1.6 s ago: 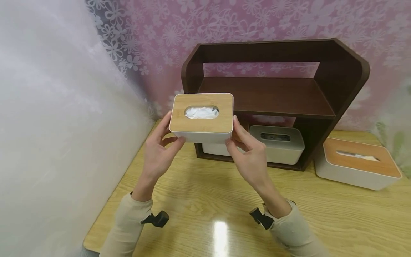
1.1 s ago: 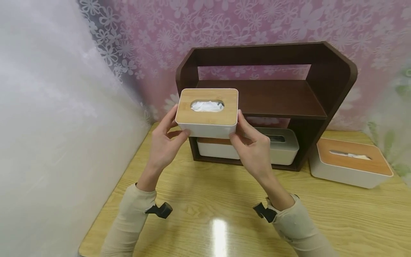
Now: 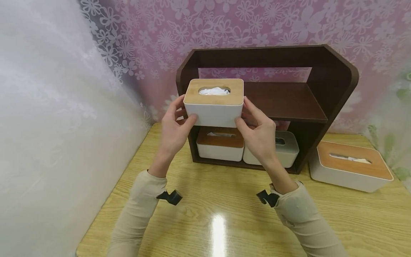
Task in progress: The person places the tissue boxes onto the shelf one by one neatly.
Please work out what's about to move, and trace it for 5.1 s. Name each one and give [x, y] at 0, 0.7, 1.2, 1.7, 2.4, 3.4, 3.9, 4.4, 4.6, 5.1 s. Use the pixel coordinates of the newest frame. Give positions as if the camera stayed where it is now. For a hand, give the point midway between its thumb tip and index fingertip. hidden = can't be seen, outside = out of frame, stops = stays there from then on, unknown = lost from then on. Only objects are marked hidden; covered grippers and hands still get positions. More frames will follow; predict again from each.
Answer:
small white tissue box with bamboo lid: [215, 103] [216, 99] [216, 100] [217, 96] [218, 92] [219, 86] stops
left hand: [196, 105] [197, 107] [197, 109] [199, 107] [201, 103] [204, 95] stops
right hand: [244, 107] [244, 105] [243, 111] [242, 107] [242, 103] [241, 94] stops

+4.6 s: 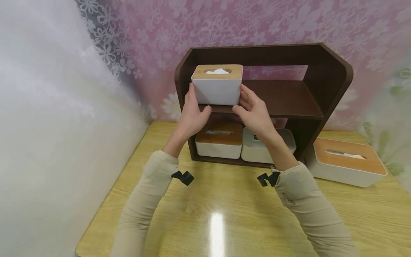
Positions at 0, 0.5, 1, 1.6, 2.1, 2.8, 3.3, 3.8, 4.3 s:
left hand: [204, 94] [205, 95] [206, 99] [210, 117] [217, 130] [220, 137] [232, 143] [268, 154] [306, 169]
right hand: [241, 95] [241, 95] [245, 101] [263, 126] [269, 141] [274, 146] [297, 144] [337, 145] [361, 147]

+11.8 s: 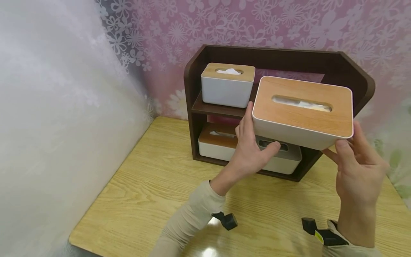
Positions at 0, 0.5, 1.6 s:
large white tissue box with wooden lid: [302, 112] [302, 108] [302, 95]
left hand: [268, 122] [269, 119] [270, 111]
right hand: [349, 133] [348, 126] [337, 112]

